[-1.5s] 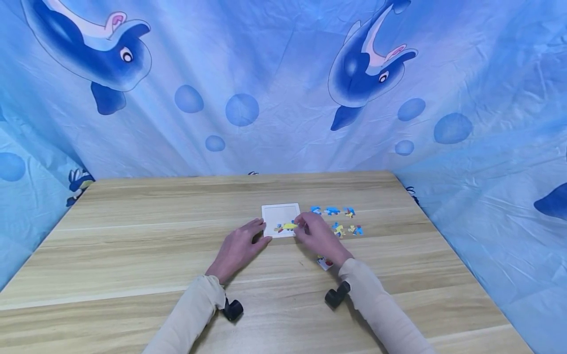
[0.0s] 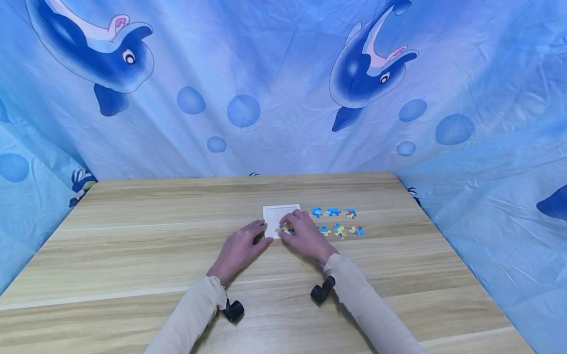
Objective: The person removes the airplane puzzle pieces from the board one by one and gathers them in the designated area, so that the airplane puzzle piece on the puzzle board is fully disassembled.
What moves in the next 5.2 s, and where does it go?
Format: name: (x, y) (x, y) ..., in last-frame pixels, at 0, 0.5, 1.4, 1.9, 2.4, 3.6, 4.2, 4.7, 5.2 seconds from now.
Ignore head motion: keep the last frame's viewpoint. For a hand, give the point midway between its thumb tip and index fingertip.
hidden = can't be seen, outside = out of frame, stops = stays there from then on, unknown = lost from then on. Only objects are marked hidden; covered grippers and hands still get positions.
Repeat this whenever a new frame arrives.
yellow and white puzzle edge piece: (283, 229) (282, 229) (282, 230) (283, 230) (284, 230) (282, 228) (293, 227) (303, 230) (315, 233)
right hand: (274, 231) (274, 232) (274, 232) (274, 233) (275, 231) (275, 228) (286, 227) (295, 230) (309, 233)

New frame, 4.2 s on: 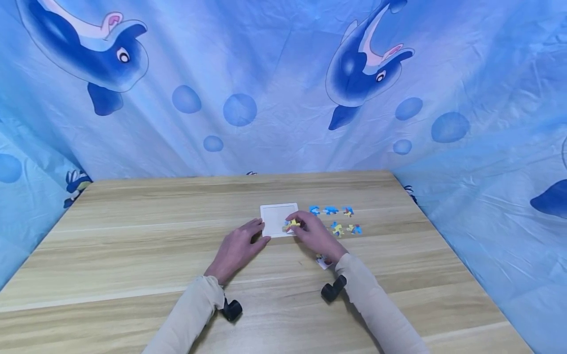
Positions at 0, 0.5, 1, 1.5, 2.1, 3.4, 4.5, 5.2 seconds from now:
yellow and white puzzle edge piece: (291, 226) (300, 228) (313, 231) (323, 235) (334, 241) (345, 253) stops
right hand: (283, 226) (293, 229) (306, 232) (317, 235) (328, 241) (341, 253) (341, 255) (344, 243)

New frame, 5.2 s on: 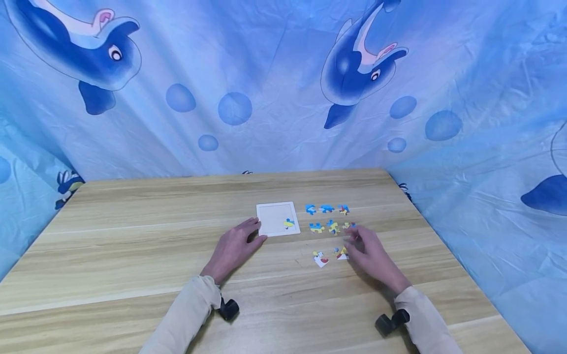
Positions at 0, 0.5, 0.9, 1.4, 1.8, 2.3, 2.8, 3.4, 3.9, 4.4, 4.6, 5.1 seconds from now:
right hand: (340, 241) (324, 235) (312, 232) (302, 229) (296, 228) (290, 227) (285, 226) (283, 226) (282, 224) stops

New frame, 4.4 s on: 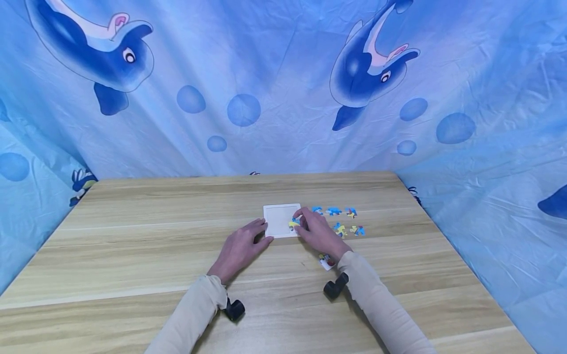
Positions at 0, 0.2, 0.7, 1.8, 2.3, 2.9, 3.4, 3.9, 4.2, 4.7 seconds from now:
blue, yellow and white puzzle corner piece: (294, 225) (293, 225) (296, 225) (317, 228) (328, 233) (342, 237) (351, 239) (358, 243) (362, 245) (365, 248)
right hand: (289, 224) (289, 223) (291, 222) (313, 226) (325, 230) (340, 234) (349, 237) (357, 240) (360, 242) (364, 244)

